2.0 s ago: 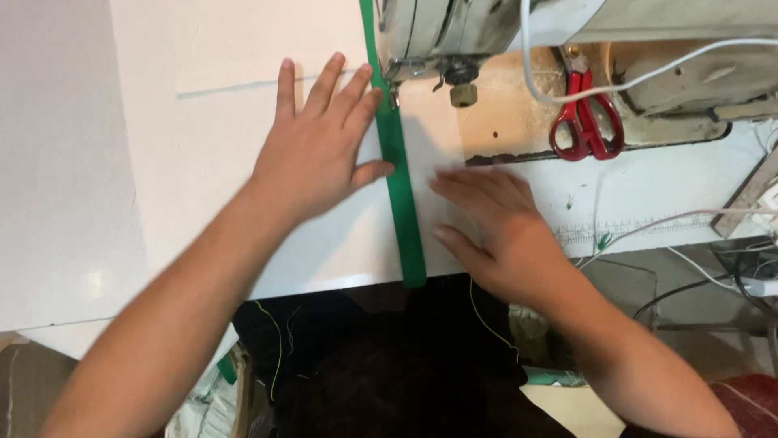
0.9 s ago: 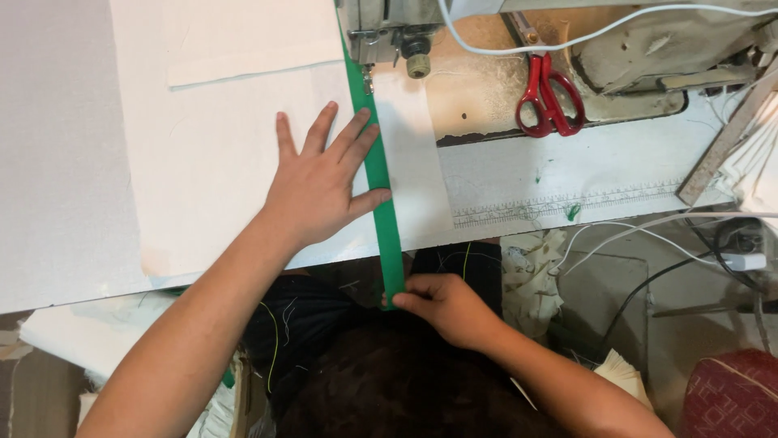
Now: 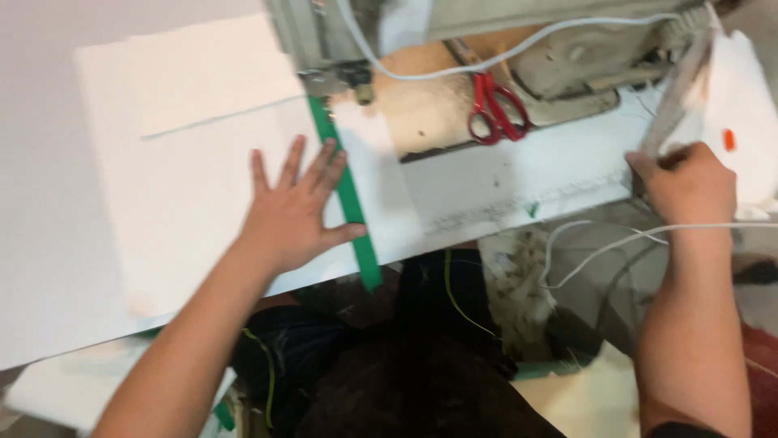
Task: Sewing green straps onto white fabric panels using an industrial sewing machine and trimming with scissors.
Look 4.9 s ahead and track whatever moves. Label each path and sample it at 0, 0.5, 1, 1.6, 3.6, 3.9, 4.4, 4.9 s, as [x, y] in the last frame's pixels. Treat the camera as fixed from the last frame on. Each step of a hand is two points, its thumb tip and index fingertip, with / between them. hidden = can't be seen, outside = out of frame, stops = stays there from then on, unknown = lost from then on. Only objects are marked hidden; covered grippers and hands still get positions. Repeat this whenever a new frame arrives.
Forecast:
metal ruler: [675, 95] hidden hidden [346, 274] [353, 317] [353, 326] stops
left hand: [368, 233]/[344, 155] [352, 209]/[334, 160] [360, 225]/[336, 161] [342, 243]/[323, 181] [340, 254]/[335, 215] [343, 259]/[335, 219] [346, 263]/[336, 224] [348, 262]/[340, 232]

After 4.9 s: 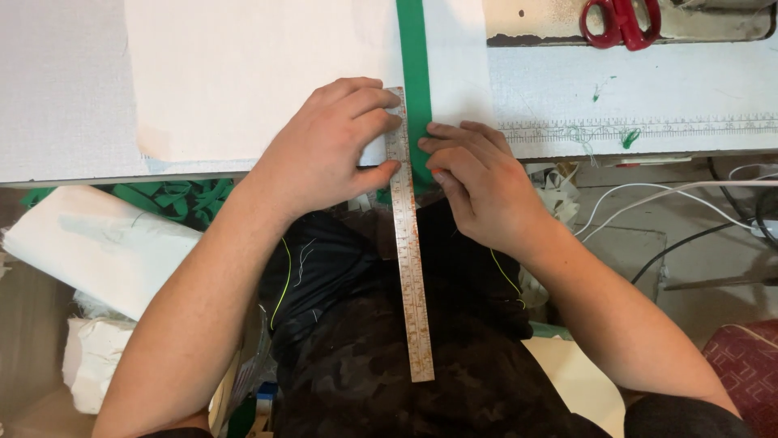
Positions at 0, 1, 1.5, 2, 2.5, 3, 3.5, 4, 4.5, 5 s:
white fabric panel: [306, 36] [306, 36] [306, 36] [306, 36] [306, 36] [306, 36] [306, 36] [306, 36] [298, 5] outside
green strap: [415, 58] [415, 58] [415, 58] [415, 58] [415, 58] [415, 58] [415, 58] [415, 58] [408, 34] [408, 4]
metal ruler: [407, 234] [402, 238] [404, 238] [403, 233] [409, 227] outside outside outside stops
orange tailor's chalk: hidden [405, 81] [401, 83] [598, 36] [681, 92] stops
left hand: [399, 166]/[397, 128] [399, 172]/[406, 136] [402, 171]/[408, 136] [400, 170]/[407, 133] [400, 156]/[386, 90] [425, 113]/[426, 44] [403, 76]/[401, 18] [409, 88]/[405, 26] [411, 108]/[407, 35] [410, 57]/outside
right hand: [441, 169]/[433, 170] [416, 78]/[409, 82] [418, 75]/[407, 86] [591, 40]/[597, 36] [401, 319]/[397, 313] outside unknown

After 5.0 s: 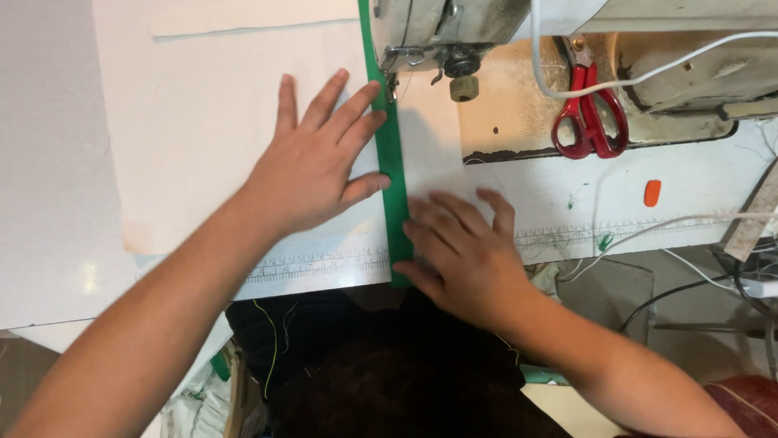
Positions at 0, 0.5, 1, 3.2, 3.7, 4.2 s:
white fabric panel: [277, 91] [280, 94] [278, 92] [263, 19] [267, 3] [266, 158]
green strap: [387, 122] [387, 126] [386, 121] [372, 95] [376, 95] [321, 90]
left hand: [391, 181]/[380, 116] [390, 195]/[381, 141] [390, 212]/[383, 141] [375, 132]/[371, 65] [367, 99]/[367, 38] [270, 88]/[244, 30]
right hand: [396, 256]/[409, 229] [405, 268]/[409, 252] [398, 266]/[398, 227] unknown

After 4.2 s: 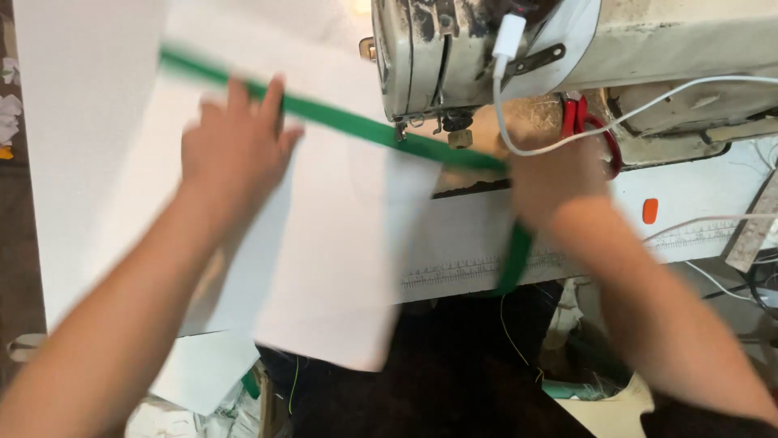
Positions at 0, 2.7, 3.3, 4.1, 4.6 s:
white fabric panel: [298, 183] [307, 201] [329, 211] [428, 240] [456, 223]
green strap: [346, 122] [345, 121] [353, 132] [359, 208] [392, 219]
left hand: [303, 124]/[280, 77] [381, 168]/[386, 121] [258, 147]/[270, 114] [364, 207]/[383, 151] [395, 191]/[390, 140]
right hand: [524, 166]/[503, 140] [621, 397]/[642, 299] [543, 218]/[548, 180] [395, 223]/[430, 162] [562, 110]/[563, 61]

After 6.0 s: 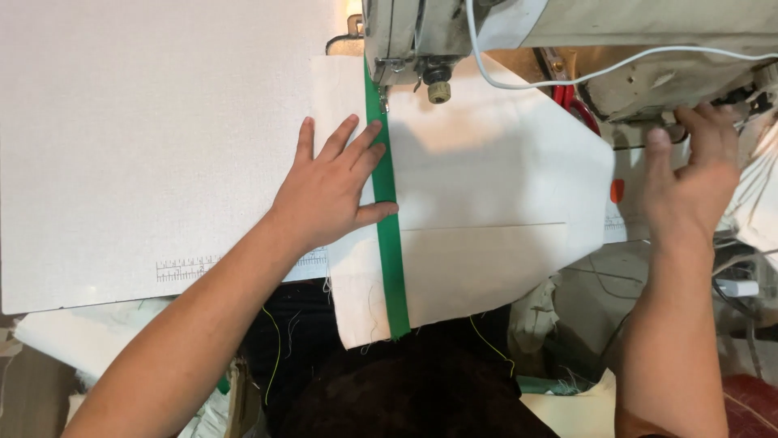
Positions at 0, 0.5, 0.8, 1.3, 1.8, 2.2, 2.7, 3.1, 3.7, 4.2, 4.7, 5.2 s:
white fabric panel: [459, 195] [465, 168] [466, 175] [462, 173] [456, 175] [448, 190] [437, 193] [437, 193] [437, 193] [437, 193] [437, 193] [439, 184]
green strap: [385, 195] [384, 172] [385, 183] [380, 178] stops
red-handled scissors: [568, 97] [568, 97] [568, 97] [568, 97] [568, 97] [568, 97] [562, 103] [552, 261] [423, 326] [562, 225] [571, 136] [600, 140]
left hand: [396, 206]/[379, 144] [397, 291]/[379, 206] [374, 278]/[371, 250] [338, 240]/[344, 235] [349, 222]/[361, 217] [362, 216]/[364, 212] [367, 216]/[365, 219] [363, 221]/[360, 225] [366, 216]/[365, 219] [375, 309]/[373, 266] [358, 360]/[347, 365] [397, 255]/[385, 183]
right hand: [665, 133]/[679, 109] [460, 229]/[451, 193] [435, 228]/[429, 204] [409, 241]/[399, 217] [539, 158]/[535, 144] [515, 129]/[510, 131] [555, 146]/[581, 133] [546, 281]/[551, 305] [438, 340]/[438, 368] [526, 234]/[550, 251] [549, 158]/[568, 152] [461, 209]/[467, 194]

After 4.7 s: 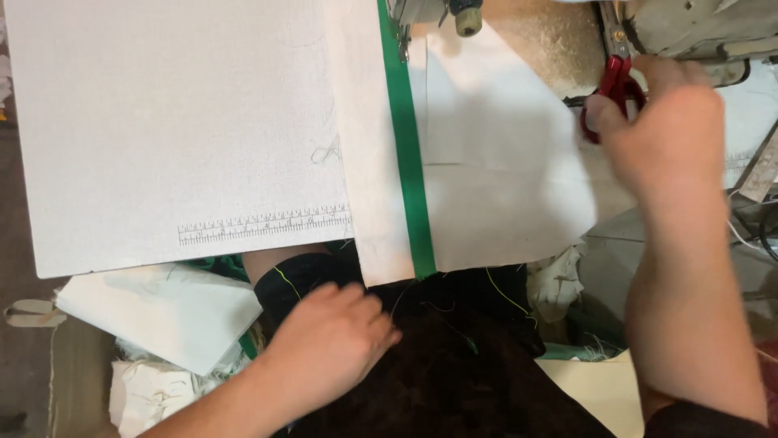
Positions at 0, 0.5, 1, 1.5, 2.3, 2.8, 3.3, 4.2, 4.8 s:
white fabric panel: [468, 136] [468, 134] [476, 120] [487, 117] [480, 117] [482, 120] [481, 123] [477, 119] [479, 75]
green strap: [406, 136] [406, 136] [401, 130] [403, 126] [396, 128] [396, 130] [398, 134] [399, 127] [396, 89]
red-handled scissors: [616, 75] [655, 77] stops
left hand: [385, 323]/[373, 328] [422, 216]/[408, 139] [432, 205]/[397, 210] [407, 206]/[392, 225] [394, 209]/[384, 229] [389, 209]/[385, 228] [394, 206]/[395, 217] [411, 203]/[404, 171] [410, 181]/[404, 121]
right hand: [588, 105]/[610, 97] [490, 163]/[497, 147] [630, 73]/[635, 92] [497, 166]/[498, 150] [457, 163]/[464, 156] [423, 171]/[419, 156] [411, 170]/[414, 171] [416, 211]/[412, 174] [416, 182]/[410, 132]

